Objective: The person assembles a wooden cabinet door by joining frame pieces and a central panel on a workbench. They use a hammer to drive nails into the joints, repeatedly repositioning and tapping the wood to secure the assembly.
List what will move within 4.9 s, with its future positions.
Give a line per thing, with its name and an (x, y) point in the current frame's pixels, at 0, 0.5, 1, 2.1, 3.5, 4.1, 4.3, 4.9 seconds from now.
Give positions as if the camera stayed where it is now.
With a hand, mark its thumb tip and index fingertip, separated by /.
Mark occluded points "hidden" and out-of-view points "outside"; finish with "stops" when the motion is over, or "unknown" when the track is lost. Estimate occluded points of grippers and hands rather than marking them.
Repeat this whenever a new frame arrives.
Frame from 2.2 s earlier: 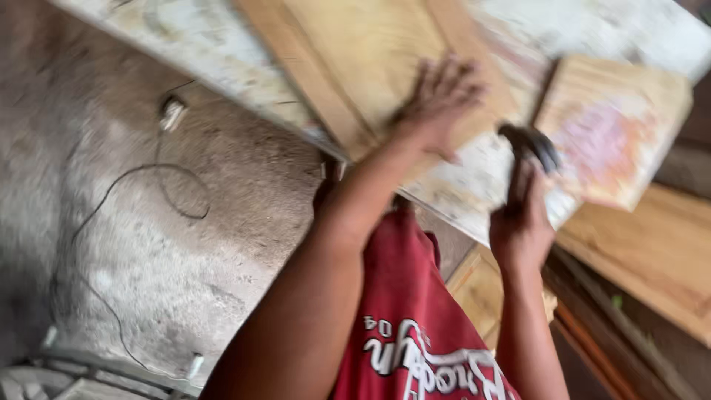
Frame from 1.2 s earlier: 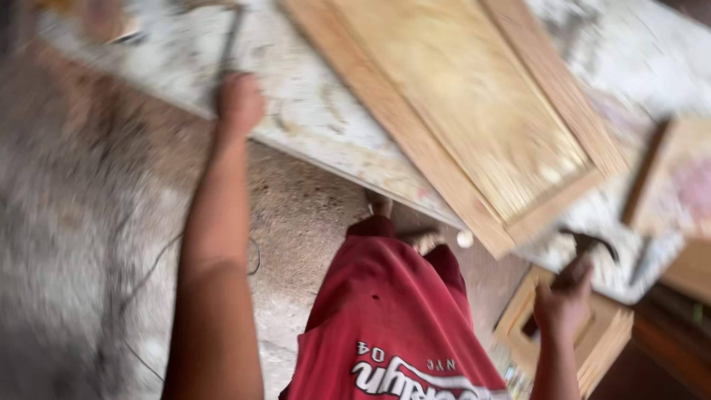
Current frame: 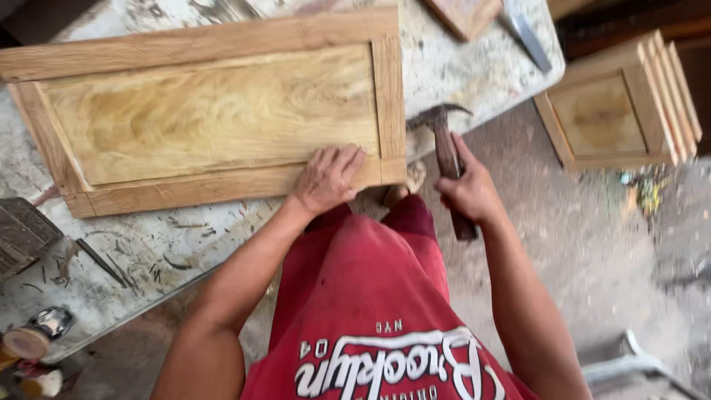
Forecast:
claw hammer with wooden handle: (448, 156) (446, 170) (445, 152) (445, 204) (417, 175) (418, 180) (456, 183) (454, 182)
long wooden panel cabinet door: (217, 117) (219, 129) (229, 118) (217, 126) (223, 122) (221, 123) (231, 114) (226, 135)
left hand: (354, 184)/(362, 146) (361, 180)/(363, 166) (362, 183)/(363, 161) (382, 147)/(385, 150) (388, 144)/(391, 113) (390, 148)/(393, 113) (388, 180)/(392, 115) (373, 189)/(378, 127)
right hand: (440, 183)/(457, 130) (436, 193)/(455, 139) (437, 181)/(456, 128) (430, 226)/(460, 180) (411, 207)/(437, 170) (426, 217)/(440, 176) (438, 220)/(471, 175) (440, 214)/(467, 170)

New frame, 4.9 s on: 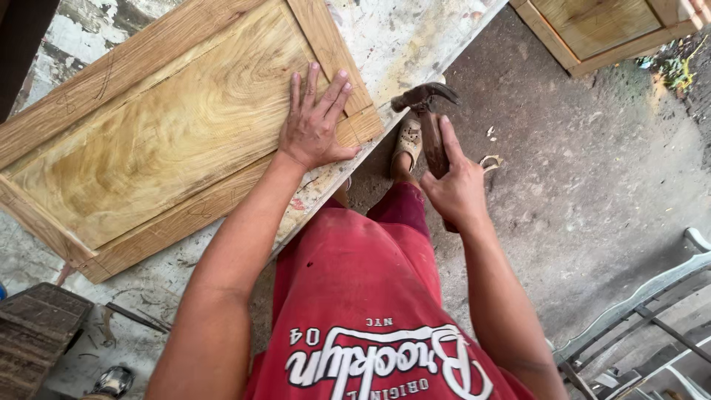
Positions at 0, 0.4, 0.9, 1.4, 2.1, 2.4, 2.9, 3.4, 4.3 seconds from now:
claw hammer with wooden handle: (431, 136) (362, 121) (381, 120) (431, 128) (397, 126) (396, 134) (408, 121) (407, 130) (437, 54)
long wooden panel cabinet door: (178, 133) (249, 86) (245, 60) (162, 119) (158, 110) (158, 112) (167, 106) (167, 115) (140, 79)
left hand: (351, 158)/(341, 89) (313, 157)/(293, 94) (315, 148)/(303, 82) (356, 149)/(353, 81) (357, 145)/(354, 74) (358, 147)/(355, 77) (361, 146)/(355, 80) (360, 132)/(357, 61) (360, 138)/(344, 66)
right hand: (421, 173)/(442, 120) (353, 163)/(370, 112) (373, 160)/(387, 124) (425, 153)/(444, 105) (399, 155)/(412, 103) (399, 161)/(415, 114) (398, 160)/(421, 114) (396, 149)/(418, 99) (443, 90)/(436, 35)

